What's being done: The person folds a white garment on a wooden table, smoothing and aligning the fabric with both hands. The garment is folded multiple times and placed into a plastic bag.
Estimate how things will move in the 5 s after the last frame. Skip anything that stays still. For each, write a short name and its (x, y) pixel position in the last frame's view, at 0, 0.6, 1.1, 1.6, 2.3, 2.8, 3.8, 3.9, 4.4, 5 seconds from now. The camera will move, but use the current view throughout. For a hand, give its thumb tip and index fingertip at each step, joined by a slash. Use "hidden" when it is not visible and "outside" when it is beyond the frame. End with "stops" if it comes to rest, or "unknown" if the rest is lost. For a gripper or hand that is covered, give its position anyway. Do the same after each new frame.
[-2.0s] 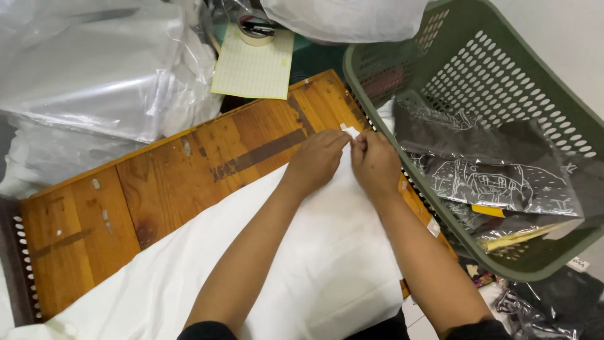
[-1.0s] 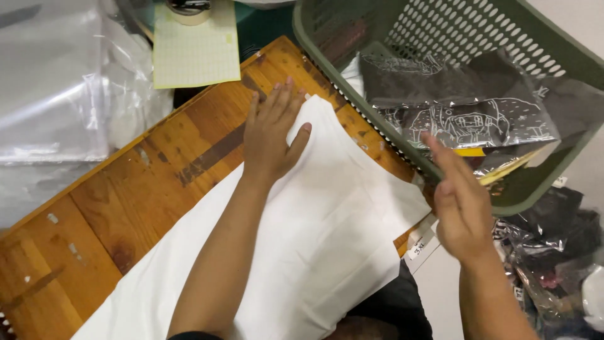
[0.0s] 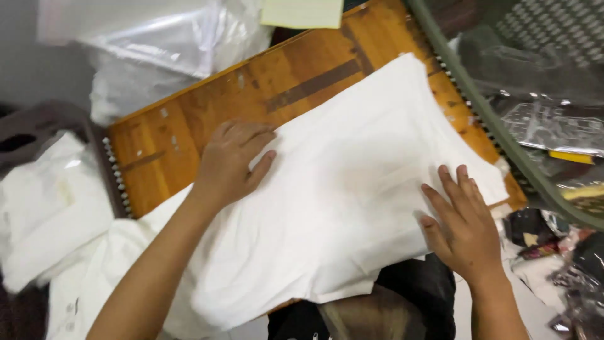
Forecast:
white T-shirt: (297, 222) (271, 227) (276, 222) (321, 147) (247, 148) (242, 159) (255, 165) (264, 164) (258, 149) (250, 152)
left hand: (271, 152)/(274, 137) (119, 253)/(124, 229) (108, 244)/(101, 247) (132, 157)/(108, 139) (36, 195)/(29, 178) (99, 242)/(117, 248) (68, 194)/(74, 180) (85, 179)/(92, 170) (91, 157)/(74, 152) outside/(9, 176)
right hand: (422, 216)/(424, 185) (379, 93)/(379, 68) (419, 69)/(445, 84) unknown

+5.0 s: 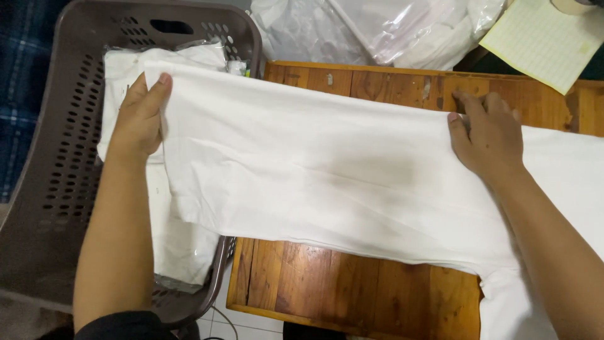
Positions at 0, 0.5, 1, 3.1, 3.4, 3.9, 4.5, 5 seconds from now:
white T-shirt: (425, 187) (422, 184) (433, 186) hidden (422, 182) (422, 188) (435, 193) (413, 181)
left hand: (167, 76)/(176, 73) (212, 94)/(201, 95) (237, 227)/(259, 203) (226, 104)/(224, 89) (264, 145)/(237, 105) (407, 180)/(420, 152) (560, 172)/(543, 125) (523, 239)/(543, 197)
right hand: (456, 117)/(458, 95) (456, 115)/(461, 94) (431, 270)/(433, 248) unknown

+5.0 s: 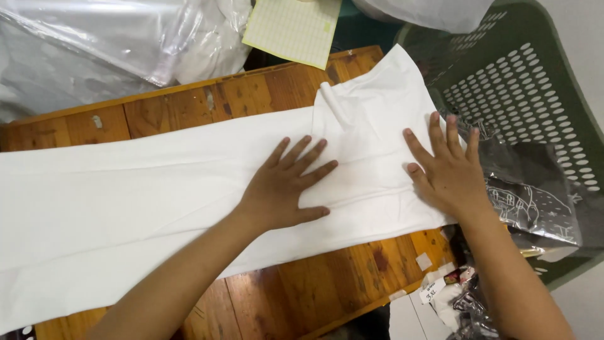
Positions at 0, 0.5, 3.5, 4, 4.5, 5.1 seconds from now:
white T-shirt: (226, 196) (238, 195) (285, 186) (284, 183) (257, 196) (260, 187)
left hand: (328, 210)/(333, 166) (306, 194)/(321, 169) outside outside (41, 180)/(38, 157) (11, 136)/(9, 149)
right hand: (406, 165)/(407, 135) (449, 165)/(436, 147) unknown

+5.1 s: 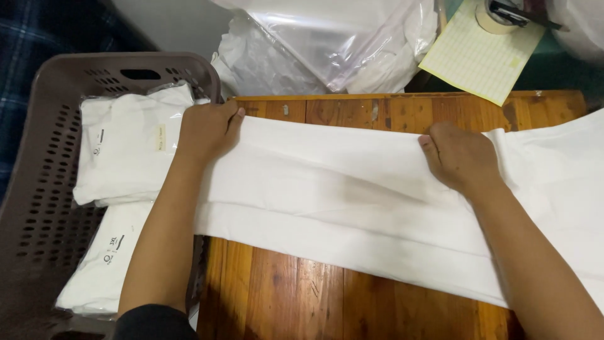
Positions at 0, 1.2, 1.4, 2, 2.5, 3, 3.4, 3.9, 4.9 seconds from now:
white T-shirt: (401, 206) (392, 205) (381, 200) (374, 200) (401, 206) (400, 205) (432, 209) (410, 206) (411, 207)
left hand: (239, 112)/(232, 120) (163, 108)/(162, 90) (203, 143)/(201, 130) (223, 156)/(196, 128) (470, 198)/(461, 154) (502, 149)/(494, 145) (513, 234)/(526, 227) (492, 215)/(495, 196) (477, 178)/(479, 163)
right hand: (427, 138)/(438, 148) (429, 134)/(437, 148) (426, 134)/(436, 143) (585, 149)/(574, 141) outside outside outside outside outside

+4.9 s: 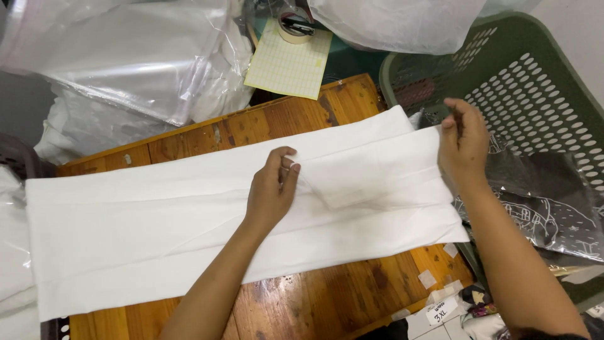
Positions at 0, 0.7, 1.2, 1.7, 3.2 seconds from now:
right hand: (449, 116)/(447, 105) (431, 138)/(409, 151) (428, 141)/(415, 152) (432, 144)/(421, 139) (429, 190)/(424, 169)

